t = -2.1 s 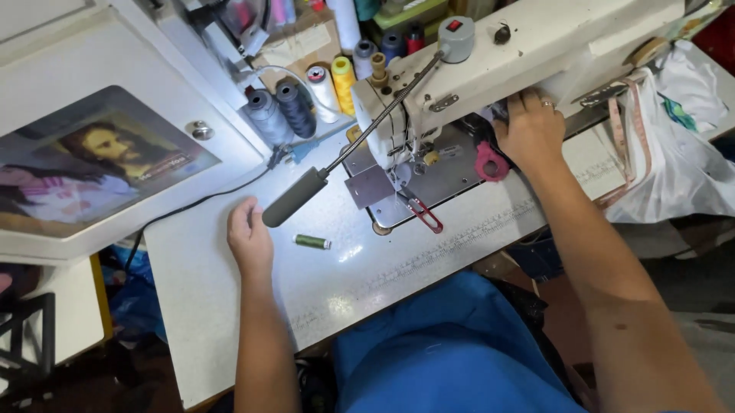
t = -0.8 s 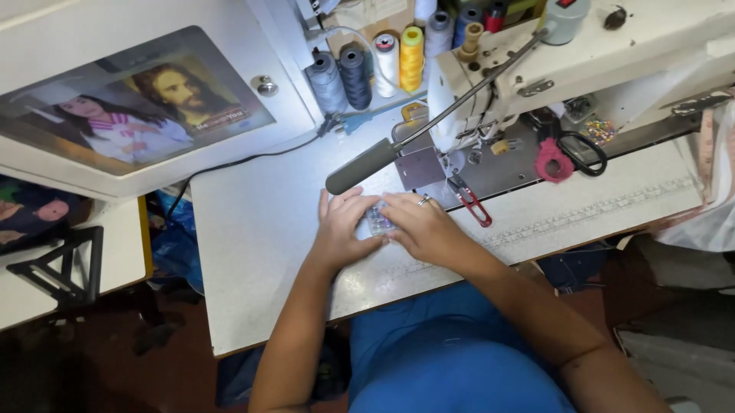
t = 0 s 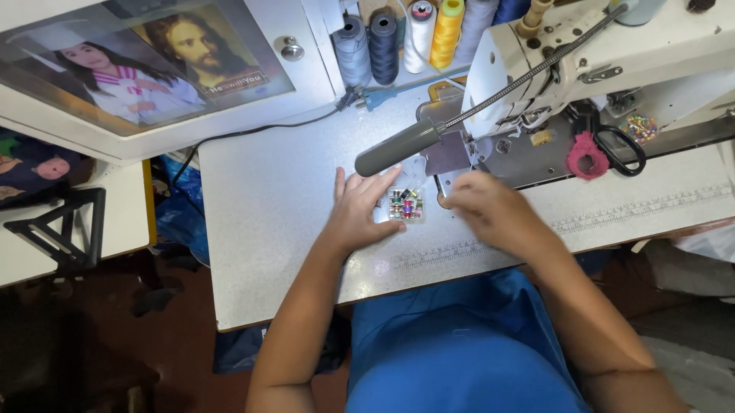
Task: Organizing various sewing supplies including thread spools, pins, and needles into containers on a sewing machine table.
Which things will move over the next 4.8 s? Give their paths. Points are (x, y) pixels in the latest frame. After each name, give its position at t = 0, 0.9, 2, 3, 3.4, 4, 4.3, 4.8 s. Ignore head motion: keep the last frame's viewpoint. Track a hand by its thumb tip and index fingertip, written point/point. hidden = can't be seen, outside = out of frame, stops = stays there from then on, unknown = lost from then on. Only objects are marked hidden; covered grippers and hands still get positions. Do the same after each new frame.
clear plastic box of colorful bobbins: (405, 204) (400, 199) (326, 151) (323, 155) (324, 154) (317, 155) stops
small metal bobbin: hidden (430, 191) (391, 179) (408, 174) hidden hidden hidden hidden
left hand: (410, 230)/(398, 167) (402, 221)/(391, 166) (337, 169)/(290, 131) (332, 170)/(289, 133) (329, 172)/(290, 135) (356, 202)/(363, 181) (357, 202)/(363, 190) (357, 200)/(360, 189)
right hand: (455, 209)/(443, 208) (441, 184)/(434, 187) (394, 174)/(396, 177) (405, 165)/(394, 159) (383, 156)/(383, 153) (391, 152)/(390, 143) (390, 171)/(384, 151) (388, 171)/(384, 151)

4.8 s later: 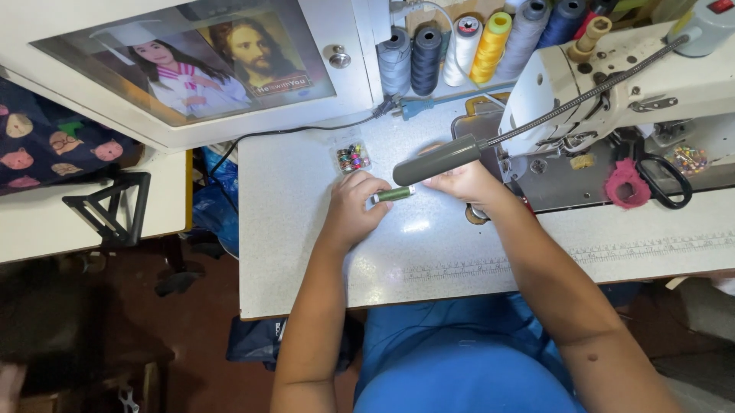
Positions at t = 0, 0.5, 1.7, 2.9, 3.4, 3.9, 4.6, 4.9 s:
small green thread spool: (393, 195) (393, 198) (397, 195) (643, 309) (650, 304) hidden hidden hidden
left hand: (386, 204)/(390, 193) (387, 206)/(390, 195) (395, 196)/(400, 188) (693, 290)/(677, 299) (707, 233)/(702, 251) (692, 228)/(685, 248) outside/(726, 225) (723, 224)/(713, 231)
right hand: (420, 178)/(418, 158) (415, 175)/(418, 159) (407, 190)/(407, 192) (628, 313)/(623, 298) (649, 316)/(647, 289) (600, 289)/(601, 276) (609, 232)/(609, 229) (608, 249)/(609, 245)

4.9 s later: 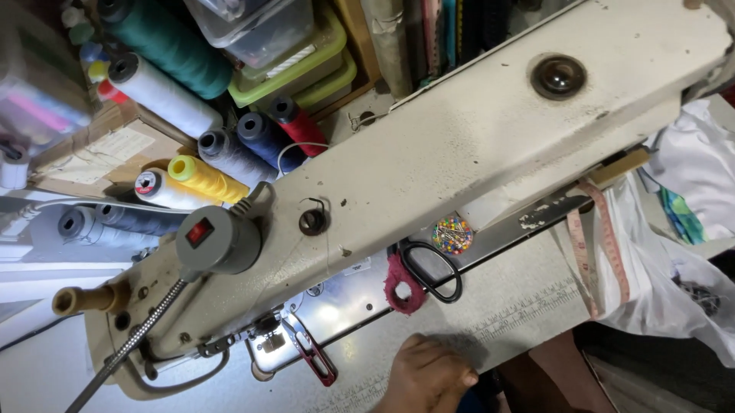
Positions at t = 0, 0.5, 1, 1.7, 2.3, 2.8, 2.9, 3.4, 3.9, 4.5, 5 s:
clear plastic box of small sewing parts: (424, 221) (424, 221) (424, 221) (397, 291) (366, 374) outside (189, 398) (183, 340) (142, 383) outside (393, 256)
left hand: (472, 370)/(468, 378) (472, 382)/(466, 390) (452, 384)/(451, 399) outside outside outside outside outside outside outside outside
right hand: (468, 314)/(470, 307) (460, 301)/(462, 294) (487, 402)/(482, 392) (397, 237)/(403, 215) (373, 404)/(354, 375) outside (206, 410)/(155, 395) (194, 360)/(167, 321) (156, 398)/(125, 363) outside/(146, 411) (388, 262)/(394, 237)

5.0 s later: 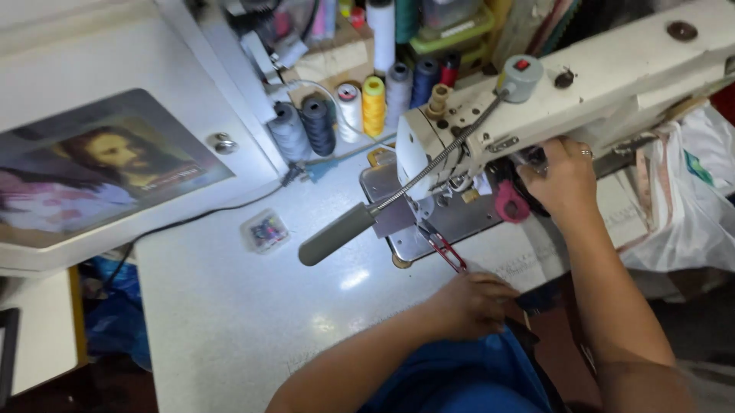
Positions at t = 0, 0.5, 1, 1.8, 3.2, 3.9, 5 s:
small metal bobbin: (339, 231) (339, 231) (339, 231) (335, 232) (328, 223) stops
left hand: (507, 327)/(501, 320) (508, 321)/(496, 316) (487, 294)/(485, 291) (339, 241)/(337, 226) (316, 237)/(316, 221) (315, 236)/(315, 236) (321, 236)/(317, 225)
right hand: (525, 166)/(539, 142) (517, 144)/(532, 137) (492, 275)/(461, 268) (395, 266)/(396, 270) (343, 227)/(338, 229) (338, 232)/(333, 228) (347, 226)/(331, 223)

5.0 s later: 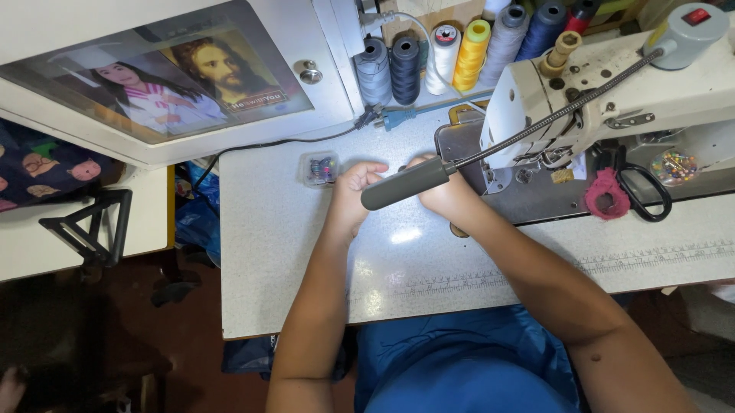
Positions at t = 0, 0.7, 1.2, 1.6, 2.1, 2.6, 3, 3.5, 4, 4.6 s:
small metal bobbin: (402, 169) (403, 170) hidden hidden hidden (410, 195) stops
left hand: (388, 184)/(386, 172) (375, 174)/(382, 180) (381, 174)/(386, 182) (371, 167)/(376, 175) (382, 170)/(389, 174) (371, 177)/(376, 179) (381, 172)/(380, 173) (388, 177)/(391, 174) (394, 180)/(397, 177) (387, 178)/(399, 172)
right hand: (416, 179)/(401, 173) (416, 179)/(404, 174) (394, 185)/(389, 175) (396, 176)/(391, 168) (404, 187)/(399, 181) (412, 174)/(405, 170) (419, 172)/(408, 161) (412, 170)/(402, 160) (407, 170)/(398, 162) (396, 188)/(399, 191)

